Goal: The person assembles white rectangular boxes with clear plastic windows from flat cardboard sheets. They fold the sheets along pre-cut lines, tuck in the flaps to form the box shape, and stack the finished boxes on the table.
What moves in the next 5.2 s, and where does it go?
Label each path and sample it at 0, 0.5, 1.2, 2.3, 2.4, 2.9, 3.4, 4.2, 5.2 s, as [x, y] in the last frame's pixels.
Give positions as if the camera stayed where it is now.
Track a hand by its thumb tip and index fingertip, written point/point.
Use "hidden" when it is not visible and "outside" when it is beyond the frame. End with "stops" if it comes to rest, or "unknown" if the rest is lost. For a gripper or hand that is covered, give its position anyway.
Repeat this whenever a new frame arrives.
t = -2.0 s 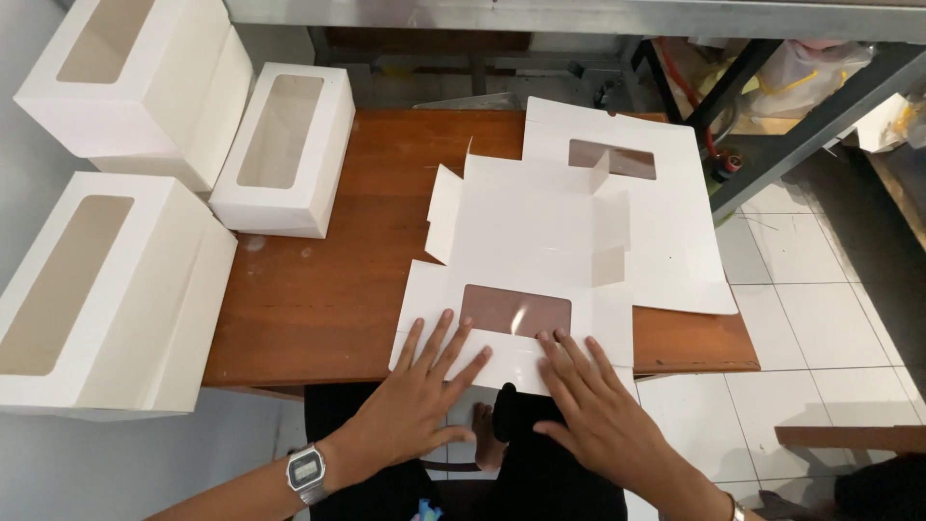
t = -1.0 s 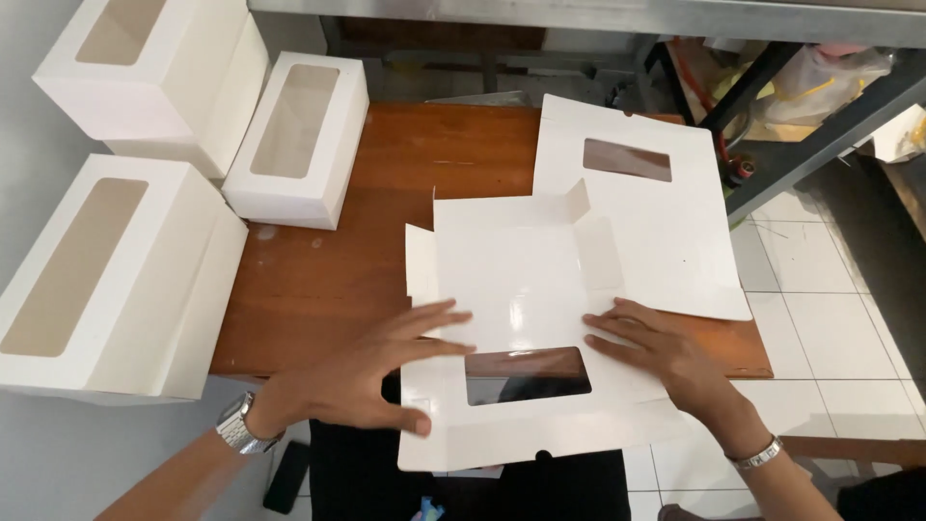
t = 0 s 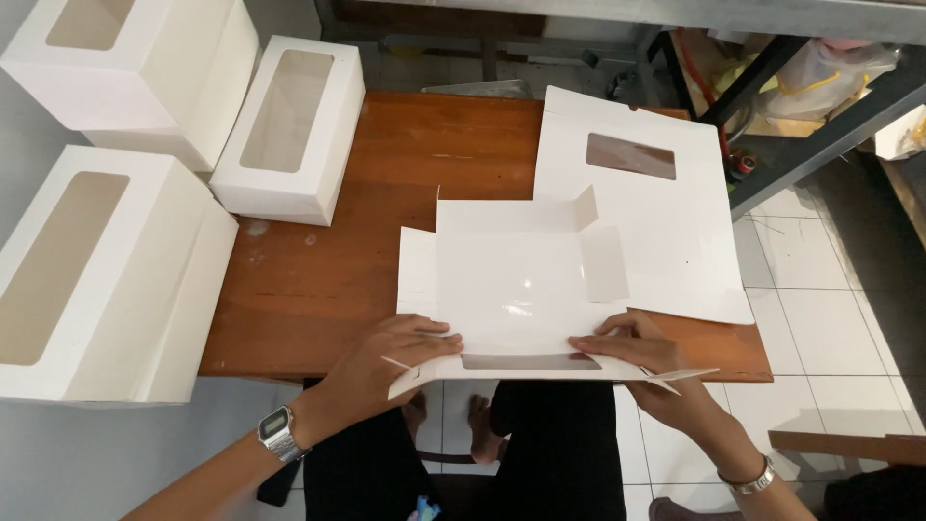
white cardboard box blank with clear window: [521, 316] [528, 281] [516, 272] [510, 272] [513, 275] [518, 278] [520, 335] [531, 186] [510, 369]
left hand: [422, 370]/[458, 344] [463, 320]/[429, 279] [452, 312]/[449, 268] [501, 325]/[502, 280] [503, 326]/[503, 281] [470, 325]/[394, 235] [428, 393]/[453, 374] [448, 304]/[435, 208] [415, 359]/[446, 351]
right hand: [618, 373]/[576, 343] [584, 312]/[619, 276] [565, 331]/[532, 303] [502, 327]/[524, 269] [505, 327]/[524, 270] [561, 327]/[643, 242] [629, 383]/[595, 377] [640, 273]/[667, 246] [601, 360]/[571, 342]

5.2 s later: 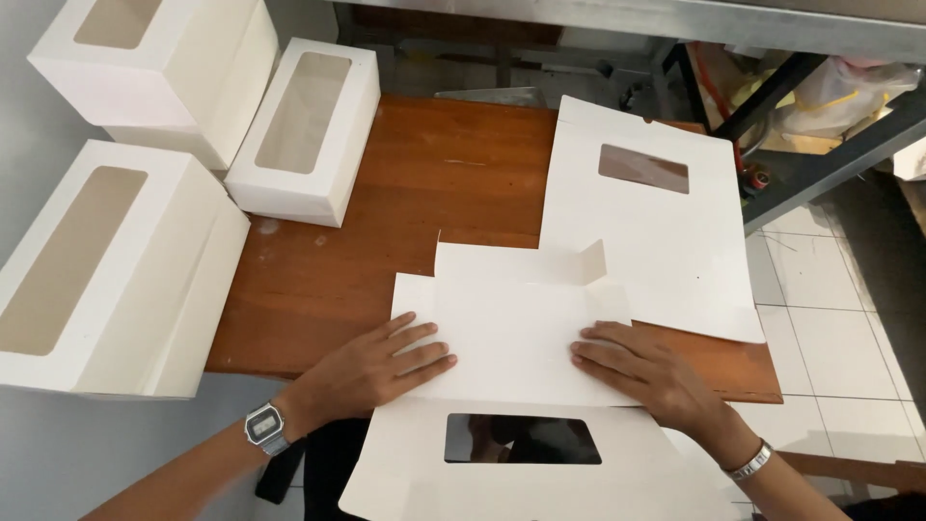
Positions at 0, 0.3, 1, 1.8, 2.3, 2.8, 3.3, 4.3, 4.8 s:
white cardboard box blank with clear window: [515, 379] [512, 383] [516, 351] [517, 348] [515, 276] [512, 276] [520, 272] [505, 271] [506, 271]
left hand: [420, 365]/[452, 358] [417, 362]/[452, 357] [417, 350]/[452, 348] [421, 370]/[453, 346] [447, 312]/[418, 284] [450, 324]/[361, 226] [447, 338]/[433, 302] [448, 318]/[489, 313] [470, 334]/[485, 316]
right hand: [608, 374]/[578, 355] [604, 401]/[575, 378] [606, 387]/[581, 353] [597, 382]/[579, 350] [584, 330]/[674, 272] [579, 332]/[565, 294] [579, 323]/[609, 277] [570, 318]/[529, 293] [533, 342]/[513, 314]

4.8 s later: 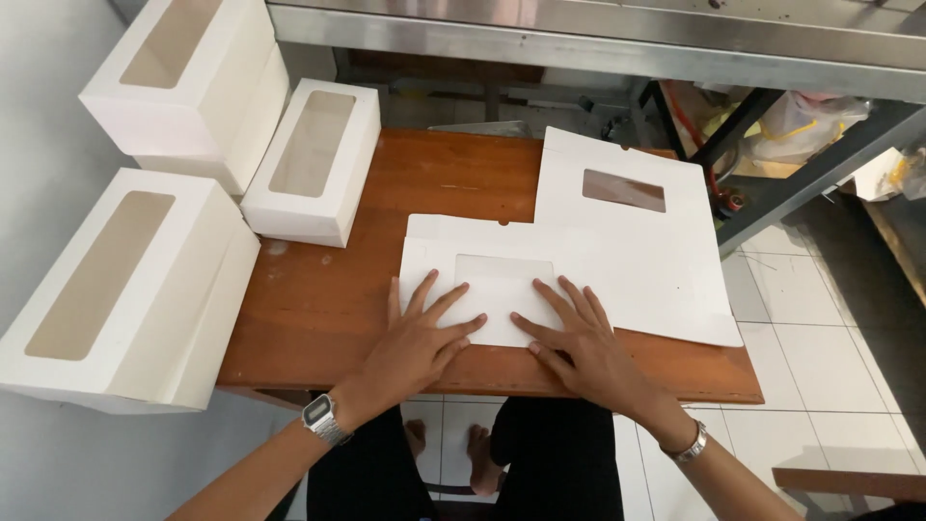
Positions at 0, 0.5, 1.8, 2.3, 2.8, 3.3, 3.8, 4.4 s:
white cardboard box blank with clear window: [501, 284] [504, 291] [523, 270] [566, 282] [539, 266] [536, 269] [529, 267] [528, 256]
left hand: [468, 342]/[482, 327] [462, 345]/[402, 243] [479, 376]/[489, 334] [459, 287]/[474, 270] [499, 437]/[489, 335] [465, 379]/[499, 359] [487, 373]/[494, 370] [488, 329]/[465, 334]
right hand: [527, 349]/[509, 324] [540, 328]/[603, 259] [702, 294]/[717, 271] [657, 254]/[640, 218] [548, 407]/[539, 357] [578, 389]/[556, 363] [579, 370]/[552, 352] [570, 335]/[587, 327]

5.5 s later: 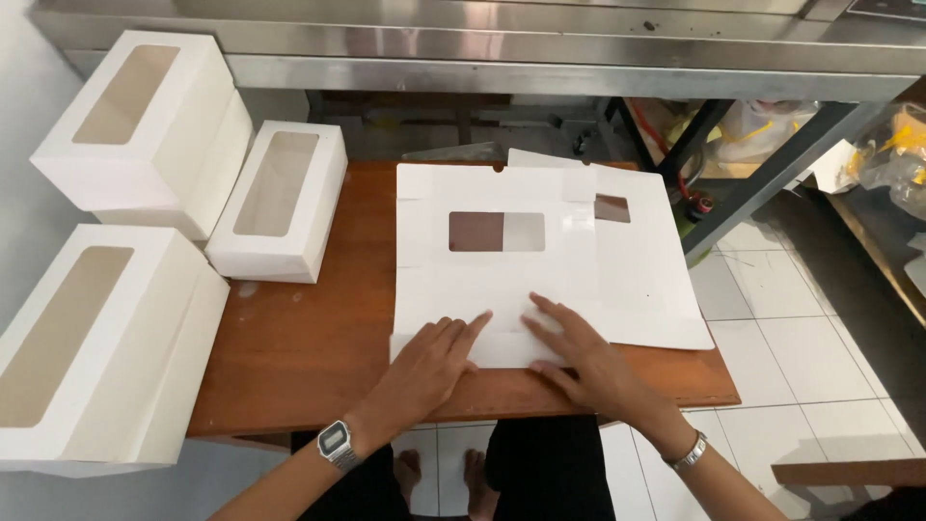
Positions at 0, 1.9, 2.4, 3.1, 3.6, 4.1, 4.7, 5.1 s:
white cardboard box blank with clear window: [498, 271] [521, 298] [522, 290] [511, 263] [540, 277] [533, 245] [507, 237] [519, 243]
left hand: [479, 360]/[493, 323] [451, 418]/[452, 328] [454, 336]/[447, 300] [454, 355]/[443, 352] [462, 325]/[477, 300] [495, 338]/[492, 332] [419, 270]/[370, 249] [412, 290]/[425, 281]
right hand: [530, 368]/[517, 319] [667, 345]/[656, 327] outside [496, 366]/[492, 356] [488, 324]/[488, 328] [518, 341]/[530, 328] [560, 323]/[568, 314] [525, 328]/[544, 310]

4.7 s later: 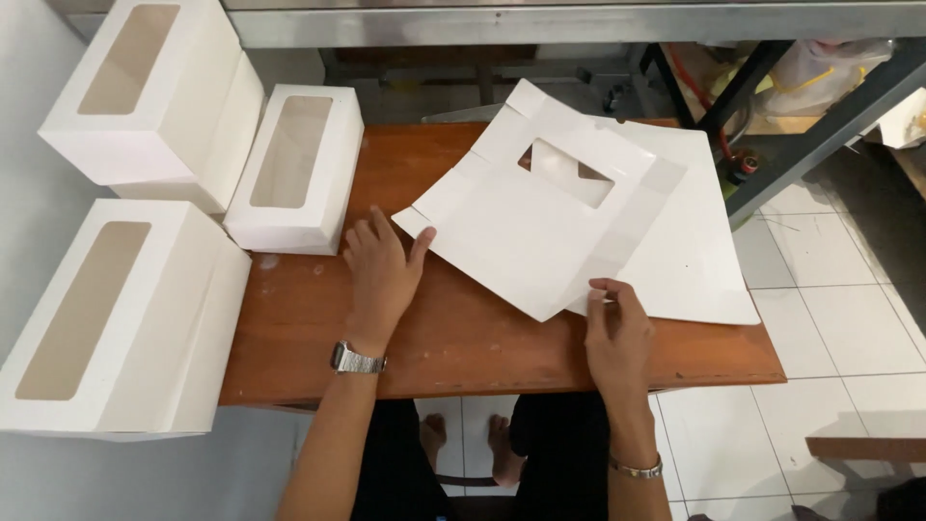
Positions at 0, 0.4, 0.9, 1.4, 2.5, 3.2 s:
white cardboard box blank with clear window: [538, 203] [551, 209] [539, 210] [540, 204] [525, 186] [549, 191]
left hand: [445, 240]/[395, 219] [439, 261]/[452, 251] [430, 258]/[427, 248] [472, 303]/[452, 239] [573, 265]/[567, 266] [571, 261]/[561, 263]
right hand: [595, 293]/[603, 284] [558, 299]/[578, 281] [592, 290]/[595, 285] [574, 297]/[594, 271] [565, 286]/[559, 288] [587, 282]/[580, 274]

